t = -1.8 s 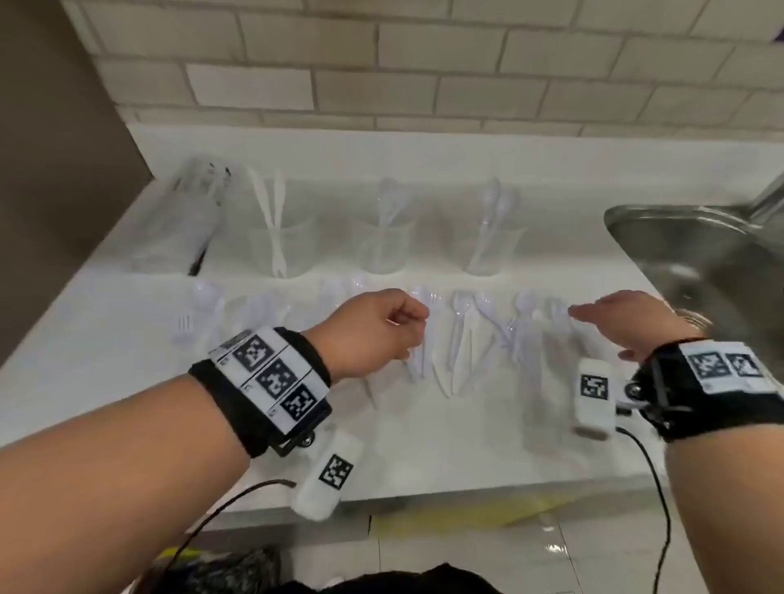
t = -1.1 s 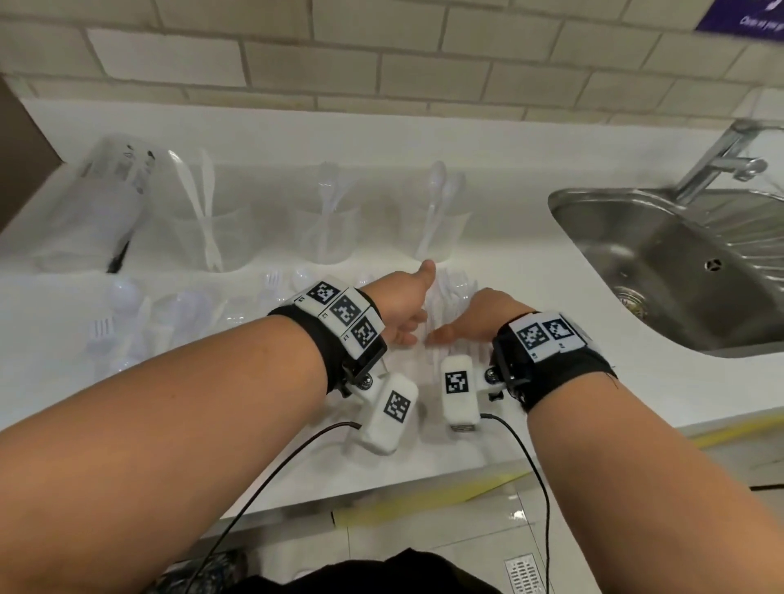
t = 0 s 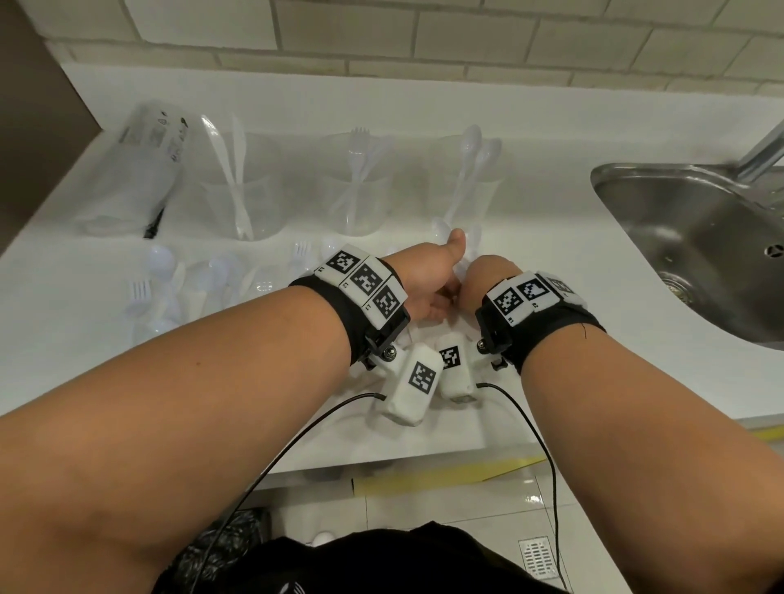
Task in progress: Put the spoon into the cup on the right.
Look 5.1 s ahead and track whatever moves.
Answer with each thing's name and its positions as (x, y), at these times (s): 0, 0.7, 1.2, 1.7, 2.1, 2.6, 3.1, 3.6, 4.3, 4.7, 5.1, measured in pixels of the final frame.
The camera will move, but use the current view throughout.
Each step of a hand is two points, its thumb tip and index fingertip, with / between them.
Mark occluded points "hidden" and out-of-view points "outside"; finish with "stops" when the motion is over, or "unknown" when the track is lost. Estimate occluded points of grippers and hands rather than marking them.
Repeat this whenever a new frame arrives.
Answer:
bunch of white plastic cutlery, mostly spoons: (463, 263) (473, 198) (312, 187) (289, 184) (311, 134) (242, 104) (234, 135) (170, 195) (105, 184) (114, 180) (134, 182)
pair of white plastic knives: hidden hidden hidden hidden hidden hidden hidden hidden (74, 158) (100, 152) (137, 147)
left hand: (462, 233)/(457, 290) (389, 198)/(404, 241) (302, 58)/(320, 53) (283, 149)/(317, 87) (187, 63)/(234, 69) (238, 190)/(300, 207) (242, 197)/(292, 219) (233, 188)/(252, 186) (165, 180)/(168, 193) (199, 191)/(175, 154) (222, 202)/(208, 181)
right hand: (464, 304)/(478, 303) (454, 245)/(456, 234) (330, 259)/(311, 240) (268, 249)/(275, 216) (273, 175)/(291, 144) (185, 149)/(250, 22) (206, 172)/(212, 154) (177, 296)/(155, 266) (156, 183)/(186, 163) (112, 167)/(128, 133) (160, 118)/(161, 134)

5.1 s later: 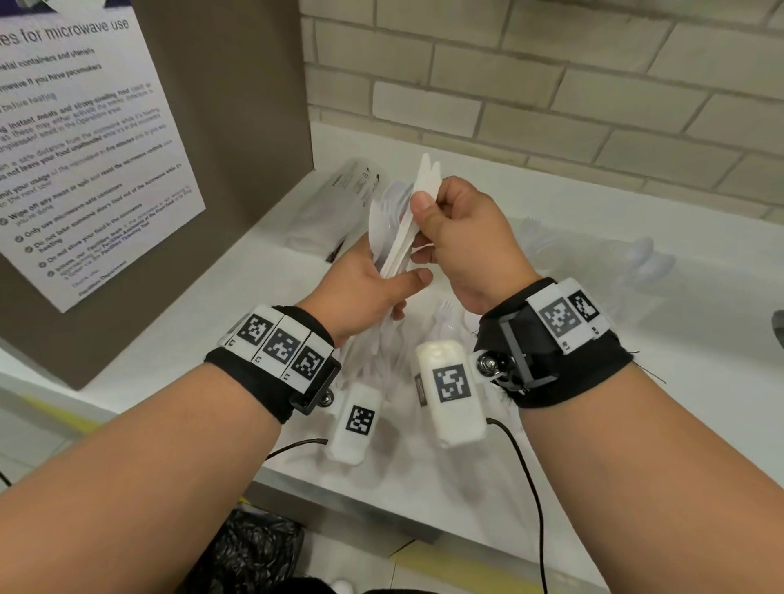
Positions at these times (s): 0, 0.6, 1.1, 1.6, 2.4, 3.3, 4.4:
bunch of white plastic cutlery, mostly spoons: (386, 239) (386, 244) (370, 254) (371, 260) (312, 243) (342, 240) (404, 267)
pair of white plastic knives: (410, 220) (532, 150) (456, 217) (447, 236) (462, 138) (414, 225) (414, 225)
small bunch of white plastic forks: hidden hidden (387, 223) (345, 242) (295, 218) (326, 217) (500, 185)
left hand: (431, 265)/(419, 243) (404, 264)/(407, 269) (385, 250)/(411, 261) (389, 260)/(426, 261) (332, 238)/(351, 250) (361, 238)/(381, 250) (420, 253)/(443, 263)
right hand: (417, 196)/(412, 207) (583, 100)/(558, 104) (416, 160)/(417, 189) (420, 219)/(414, 220) (457, 116)/(452, 108) (424, 169)/(428, 152) (525, 139)/(514, 123)

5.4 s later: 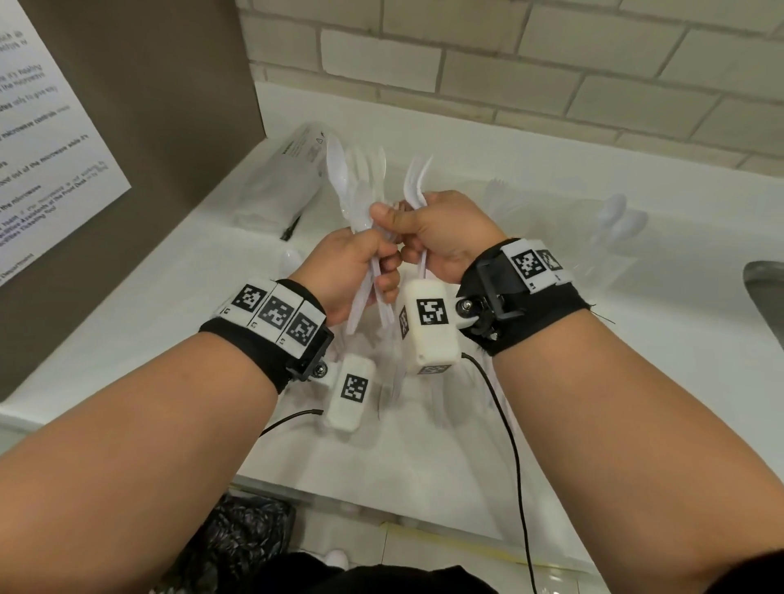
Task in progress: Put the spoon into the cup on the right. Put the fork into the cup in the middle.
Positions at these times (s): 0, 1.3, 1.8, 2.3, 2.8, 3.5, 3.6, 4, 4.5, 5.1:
bunch of white plastic cutlery, mostly spoons: (361, 239) (395, 232) (433, 243) (476, 261) (505, 249) (500, 264) (504, 263) (643, 172) (621, 250) (621, 250)
small bunch of white plastic forks: (419, 214) (498, 225) stops
left hand: (390, 252)/(404, 253) (425, 231)/(427, 250) (467, 256)/(455, 272) (506, 281)/(500, 271) (510, 273)/(501, 296) (497, 246)/(506, 218) (499, 253)/(504, 224) (481, 263)/(488, 239) (407, 324)/(417, 311) (420, 344)/(405, 333)
right hand: (375, 209)/(392, 219) (488, 155)/(506, 144) (439, 192)/(433, 183) (470, 219)/(466, 197) (530, 211)/(517, 184) (522, 189)/(510, 196) (509, 195)/(508, 193) (659, 141)/(690, 93) (608, 185)/(626, 156) (599, 361)/(601, 366)

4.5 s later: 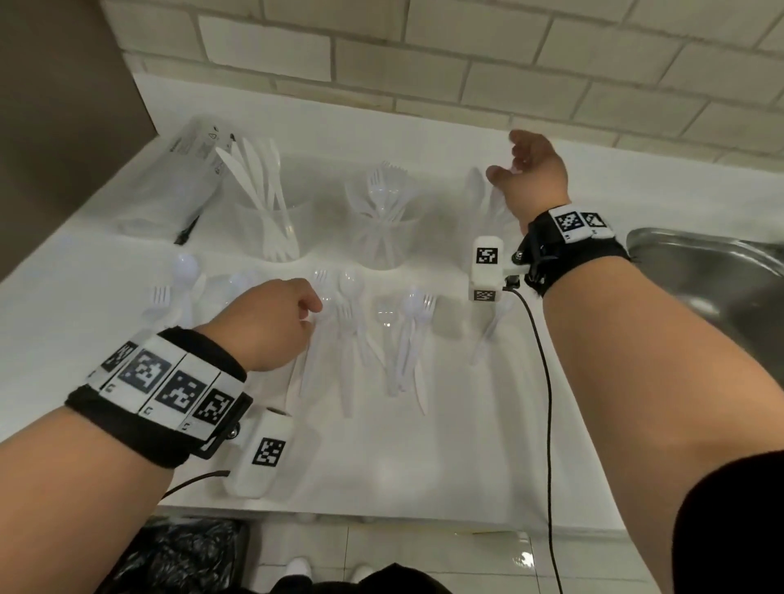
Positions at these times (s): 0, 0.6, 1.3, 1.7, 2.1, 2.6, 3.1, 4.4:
bunch of mixed white plastic cutlery: (374, 337) (374, 337) (373, 320) (369, 302) (369, 294) (358, 296) (419, 233) (340, 243)
left hand: (308, 319)/(320, 305) (327, 338)/(313, 328) (350, 327)/(356, 333) (350, 336)/(367, 334) (341, 343)/(367, 336) (333, 353)/(365, 342) (323, 297)/(340, 302) (324, 267)/(352, 271)
right hand: (491, 166)/(506, 138) (499, 333)/(499, 337) (348, 363)/(394, 333) (367, 352)/(391, 312) (375, 329)/(384, 310) (366, 331)/(377, 309) (380, 254)/(376, 241) (300, 305)/(295, 287)

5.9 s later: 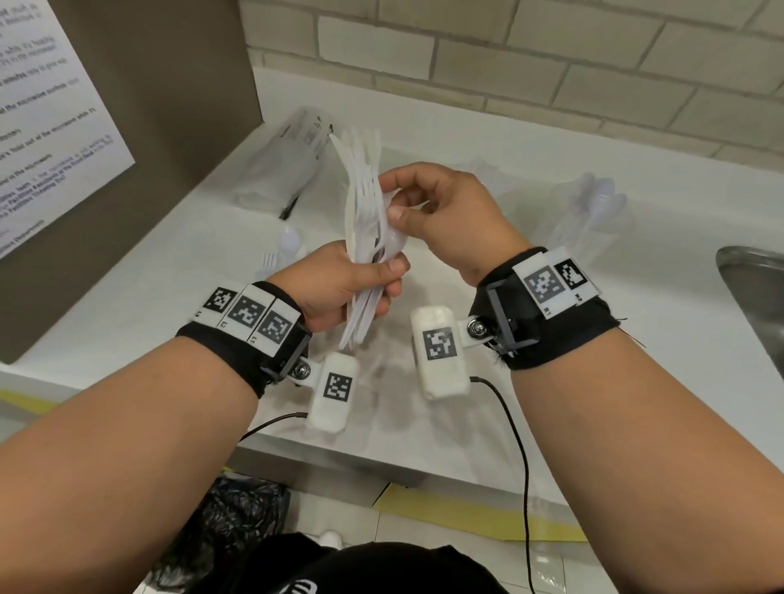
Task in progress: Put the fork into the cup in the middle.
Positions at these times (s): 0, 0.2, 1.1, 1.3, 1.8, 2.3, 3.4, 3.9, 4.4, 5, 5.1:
bunch of mixed white plastic cutlery: (366, 239) (368, 238) (379, 247) (384, 239) (385, 245) (381, 238) (361, 220) (354, 219) (331, 214) (304, 209) (309, 209)
two white plastic knives: hidden hidden hidden hidden (406, 191) (420, 172) (427, 142) (407, 154) (464, 39) (361, 150) (370, 162)
bunch of white plastic forks: hidden hidden hidden hidden hidden hidden hidden hidden (319, 196) (290, 192) (295, 192)
left hand: (409, 266)/(399, 270) (404, 271)/(408, 270) (388, 298)/(409, 275) (389, 291)/(394, 281) (403, 280)/(394, 281) (409, 264)/(393, 274) (383, 231)/(380, 243) (387, 236)/(373, 239) (357, 237)/(349, 254) (330, 231)/(322, 247) (337, 231)/(329, 247)
right hand: (393, 207)/(380, 185) (398, 202)/(392, 181) (393, 197)/(397, 207) (403, 185)/(404, 197) (442, 120)/(439, 137) (420, 152)/(416, 154) (401, 166)/(405, 173) (377, 190)/(384, 192) (473, 24)/(478, 1) (355, 138)/(379, 114) (364, 128)/(392, 96)

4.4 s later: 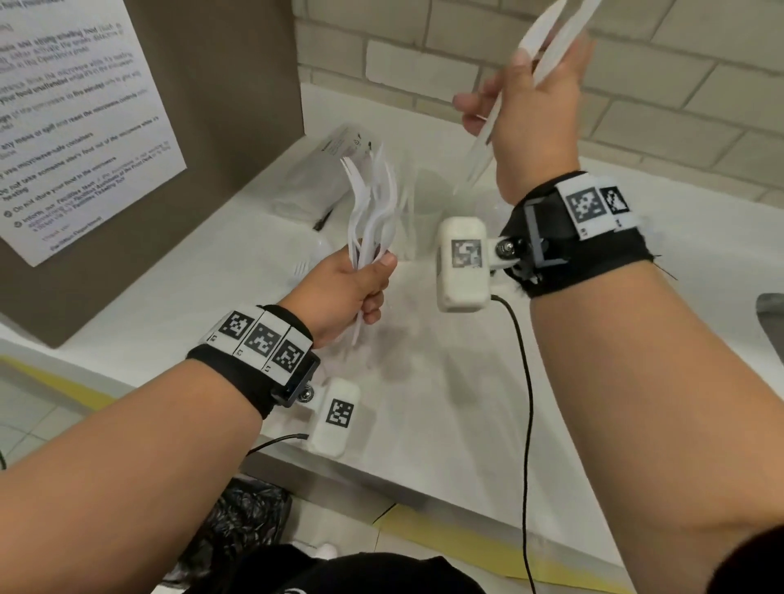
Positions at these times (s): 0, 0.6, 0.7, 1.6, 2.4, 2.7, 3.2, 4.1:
bunch of mixed white plastic cutlery: (369, 233) (343, 225) (348, 226) (399, 247) (400, 218) (397, 226) (381, 229) (401, 223)
two white plastic knives: (521, 80) (397, 169) (410, 185) stops
bunch of white plastic forks: (359, 214) (332, 209) (337, 209) (444, 208) (455, 215) (456, 224) (477, 228) (466, 233)
left hand: (392, 257)/(383, 272) (365, 248)/(356, 263) (372, 249)/(363, 264) (426, 262)/(412, 279) (426, 257)/(413, 234) (415, 245)/(444, 250) (396, 225)/(434, 245) (407, 232)/(424, 251)
right hand: (526, 63)/(533, 40) (396, 159)/(420, 137) (405, 150)/(435, 121) (476, 180)/(467, 182) (402, 230)/(411, 239) (420, 231)/(419, 254) (451, 215)/(414, 235) (427, 227)/(430, 236)

